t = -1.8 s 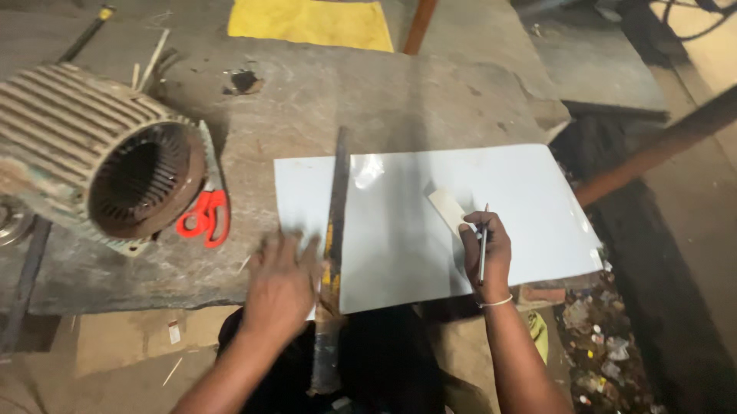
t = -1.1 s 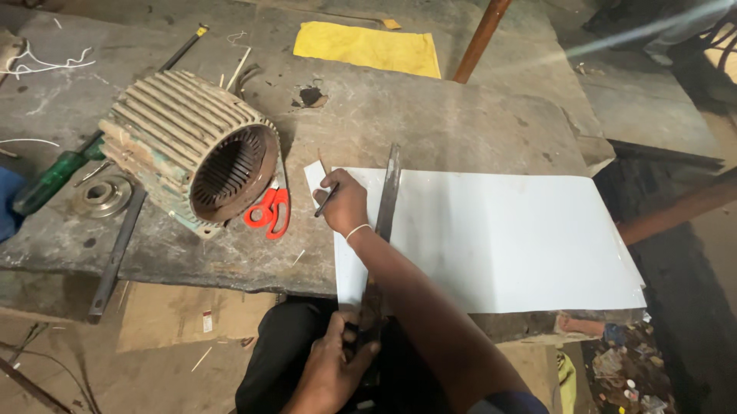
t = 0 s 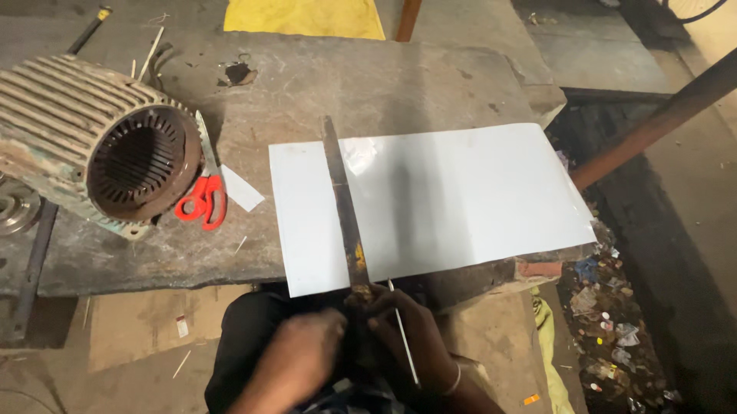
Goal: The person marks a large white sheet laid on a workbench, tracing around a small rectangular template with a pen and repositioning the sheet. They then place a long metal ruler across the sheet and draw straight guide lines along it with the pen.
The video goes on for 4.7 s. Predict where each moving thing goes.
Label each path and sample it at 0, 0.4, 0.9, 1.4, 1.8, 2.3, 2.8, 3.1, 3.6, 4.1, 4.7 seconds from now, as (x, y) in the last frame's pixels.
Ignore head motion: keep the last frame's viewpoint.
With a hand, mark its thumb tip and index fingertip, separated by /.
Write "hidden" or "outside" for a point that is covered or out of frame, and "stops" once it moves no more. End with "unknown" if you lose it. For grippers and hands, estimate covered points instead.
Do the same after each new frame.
pen: (403, 334) (403, 239) (395, 227) (407, 225) (420, 234) (393, 240) (391, 238) (388, 236) (382, 229) stops
large white sheet: (426, 207) (425, 204) (419, 192) stops
left hand: (342, 327)/(343, 317) (352, 240)/(342, 189) (329, 250)/(315, 186) (338, 263)/(324, 196) stops
right hand: (370, 321)/(369, 310) (393, 218)/(402, 205) (390, 210)/(398, 198) (398, 204)/(403, 185) (392, 221)/(387, 217) (363, 244)/(364, 240) (362, 245)/(363, 243) (361, 245)/(362, 243) stops

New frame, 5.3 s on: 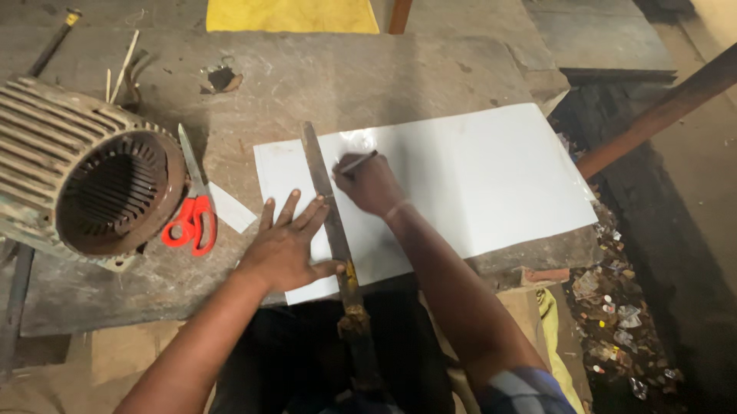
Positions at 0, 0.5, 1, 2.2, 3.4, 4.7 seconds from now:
pen: (354, 164) (343, 153) (422, 278) (407, 223) (413, 232) (393, 190)
large white sheet: (420, 201) (420, 201) (420, 201) (393, 202) stops
left hand: (342, 274)/(325, 205) (341, 274)/(326, 205) (338, 270)/(321, 201) (354, 248)/(339, 183) (362, 249)/(340, 185) (365, 250)/(345, 187)
right hand: (334, 174)/(339, 175) (326, 154)/(326, 150) (390, 266)/(384, 259) (402, 207)/(398, 188) (386, 244)/(384, 240) (375, 212)/(378, 212)

